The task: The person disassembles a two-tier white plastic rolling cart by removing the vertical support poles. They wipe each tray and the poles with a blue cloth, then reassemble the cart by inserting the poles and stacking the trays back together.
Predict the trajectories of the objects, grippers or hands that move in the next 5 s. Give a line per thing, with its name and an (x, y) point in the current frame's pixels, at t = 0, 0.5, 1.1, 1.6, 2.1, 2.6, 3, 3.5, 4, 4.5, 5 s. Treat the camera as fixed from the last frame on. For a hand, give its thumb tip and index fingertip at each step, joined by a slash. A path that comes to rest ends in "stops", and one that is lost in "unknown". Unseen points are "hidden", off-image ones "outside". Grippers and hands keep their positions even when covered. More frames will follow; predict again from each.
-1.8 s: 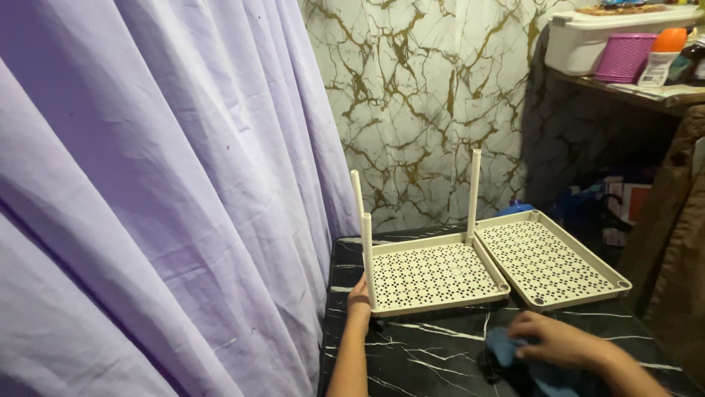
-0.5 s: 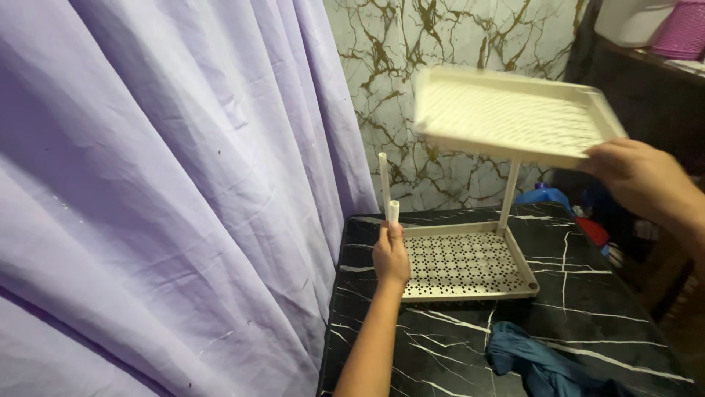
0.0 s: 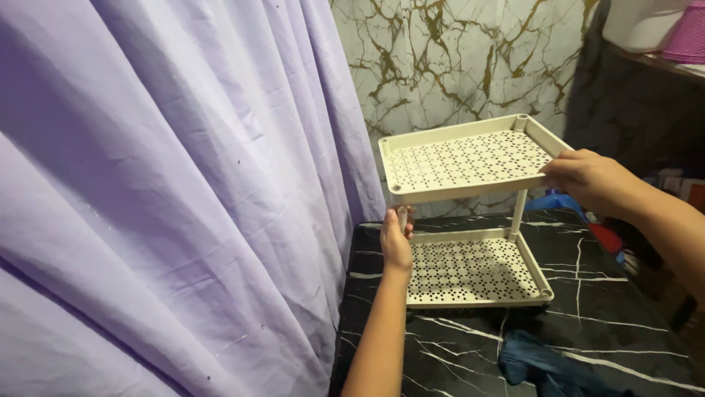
white wheeled cart base tray with poles: (471, 270) (473, 271) (473, 270) (463, 267) (459, 260) (459, 262) (462, 259) (460, 258) (458, 258) (467, 255) (473, 255)
white perforated plastic tray: (474, 158) (476, 163) (473, 163) (464, 160) (460, 164) (445, 162) (445, 164) (446, 161) (446, 161) (465, 160) (476, 163)
left hand: (388, 210)/(408, 205) (394, 195)/(413, 213) (394, 198)/(405, 208) (461, 202)/(422, 183) (414, 196)/(405, 173) (460, 192)/(469, 176) (511, 212)/(523, 178) (509, 203)/(526, 180) (504, 200)/(518, 183) (451, 223)/(478, 192) (408, 202)/(431, 187)
right hand: (553, 184)/(542, 172) (555, 187)/(545, 180) (555, 196)/(545, 180) (480, 209)/(484, 190) (568, 178)/(586, 153) (531, 185)/(504, 184) (519, 200)/(509, 180) (517, 200)/(506, 183) (525, 195)/(503, 185) (514, 220)/(518, 206) (572, 160)/(554, 167)

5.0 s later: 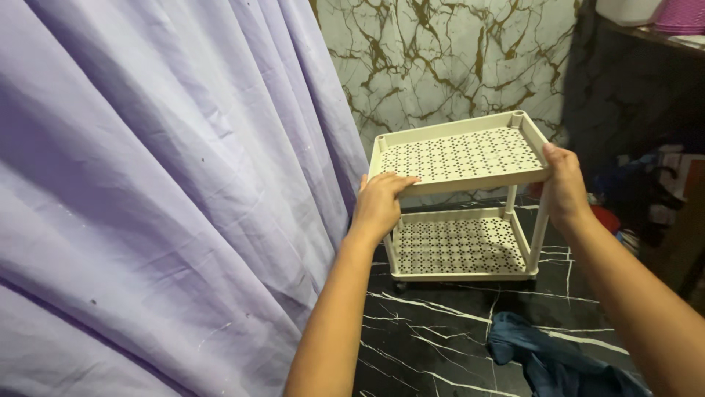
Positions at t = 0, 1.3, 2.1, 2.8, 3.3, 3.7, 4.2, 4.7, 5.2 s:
white wheeled cart base tray with poles: (459, 245) (453, 157) (450, 183) (443, 178) (455, 135) (461, 170) (453, 171) (459, 170) (451, 174)
white perforated plastic tray: (458, 154) (475, 223) (471, 258) (473, 257) (466, 251) (456, 253) (445, 251) stops
black caster wheel: hidden hidden hidden hidden (519, 106) (552, 162) (545, 170) stops
left hand: (393, 195)/(415, 180) (406, 271)/(398, 239) (374, 200)/(374, 196) (427, 215)/(417, 224) (426, 244)/(418, 236) (434, 267)/(421, 249) (354, 196)/(345, 185) (391, 199)/(385, 186) (401, 205)/(383, 188)
right hand: (552, 147)/(538, 156) (539, 250)/(543, 231) (547, 182)/(559, 170) (524, 186)/(529, 185) (531, 194)/(537, 198) (530, 232)/(527, 243) (540, 188)/(559, 175) (414, 197)/(419, 175) (457, 176)/(461, 156)

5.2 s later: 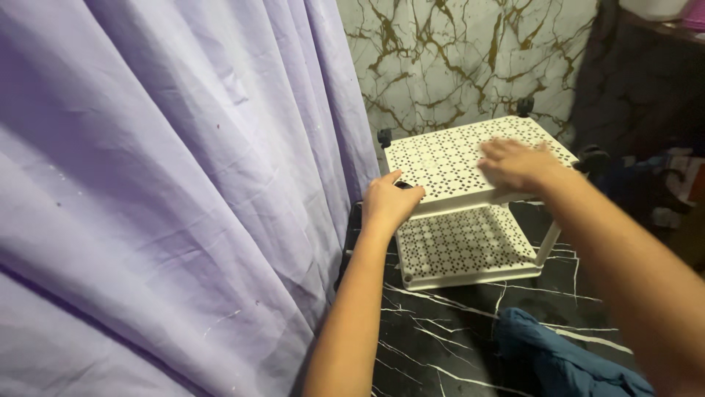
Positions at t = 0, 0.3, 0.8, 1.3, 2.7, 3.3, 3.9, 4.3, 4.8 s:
white perforated plastic tray: (465, 245) (474, 251) (469, 249) (470, 252) (457, 254) (471, 251) (478, 263) (474, 262) (470, 267)
blue cloth: (556, 355) (556, 355) (529, 345) (553, 186) (689, 169) (559, 336) stops
black caster wheel: (592, 160) (592, 160) (592, 160) hidden (498, 205) (424, 190) (433, 192) stops
left hand: (418, 192)/(398, 172) (431, 192)/(400, 171) (414, 180)/(387, 162) (409, 182)/(389, 171) (372, 161)/(328, 185) (411, 171)/(407, 160) (417, 203)/(418, 183) (416, 203)/(421, 188) (435, 213)/(412, 190)
right hand: (477, 164)/(481, 143) (508, 154)/(512, 149) (552, 378)/(520, 334) (541, 156)/(558, 114) (655, 142)/(612, 140) (538, 205)/(534, 204) (434, 206)/(420, 175) (427, 199)/(434, 185) (421, 201)/(426, 182)

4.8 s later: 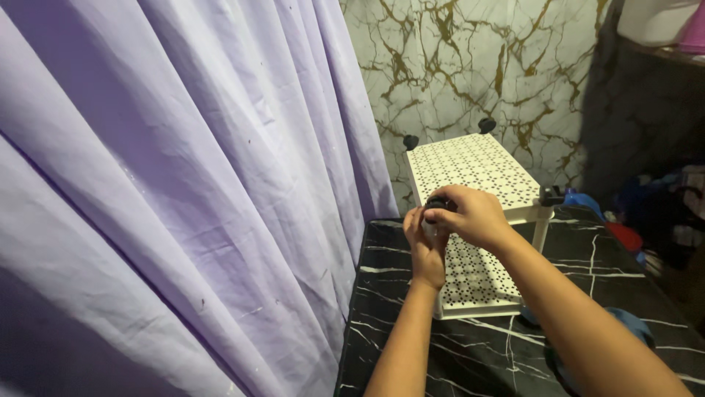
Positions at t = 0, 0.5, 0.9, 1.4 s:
right hand: (429, 216)/(434, 199) (434, 224)/(436, 200) (443, 208)/(441, 192) (435, 219)/(442, 194)

